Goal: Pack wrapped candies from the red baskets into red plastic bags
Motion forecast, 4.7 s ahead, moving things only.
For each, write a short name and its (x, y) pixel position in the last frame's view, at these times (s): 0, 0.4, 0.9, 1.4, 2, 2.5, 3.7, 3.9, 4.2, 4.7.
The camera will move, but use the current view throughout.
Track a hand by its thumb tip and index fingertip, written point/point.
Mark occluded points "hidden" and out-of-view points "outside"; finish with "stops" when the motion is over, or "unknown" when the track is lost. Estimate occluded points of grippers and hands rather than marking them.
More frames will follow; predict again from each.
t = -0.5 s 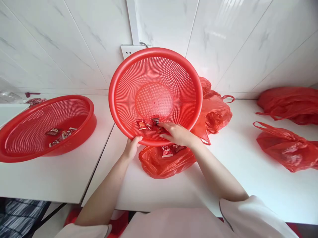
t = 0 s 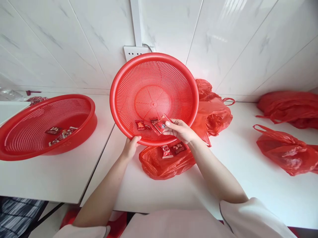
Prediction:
red plastic basket: (154, 99) (153, 99) (151, 100) (160, 98) (147, 97) (157, 99) (141, 92) (144, 92) (152, 93) (166, 94)
red and silver candy packet: (162, 124) (163, 128) (162, 156) (160, 158) stops
small orange-red wrapped candy: hidden hidden (162, 128) (165, 136) (168, 145) hidden hidden hidden hidden hidden
red and orange candy packet: (140, 125) (140, 125) (140, 125) (140, 125) (140, 125) (140, 125) (173, 141) (169, 148) hidden hidden
dark red candy packet: (155, 122) (155, 122) (155, 122) (155, 122) (155, 122) (155, 122) (155, 122) (155, 122) (155, 122) (161, 133)
left hand: (141, 135)/(141, 130) (140, 135)/(139, 132) (139, 135)/(139, 133) (142, 137)/(142, 136) (137, 134)/(137, 129) (144, 136)/(145, 131) (133, 132)/(132, 123) (134, 133)/(134, 127) unknown
right hand: (166, 122)/(162, 124) (165, 127)/(161, 127) (163, 156)/(160, 155) (159, 140)/(161, 129) (174, 142)/(170, 144) (158, 135)/(152, 127) (172, 144)/(168, 140) (173, 151)/(172, 151) (168, 130)/(166, 131) (162, 137)/(155, 129)

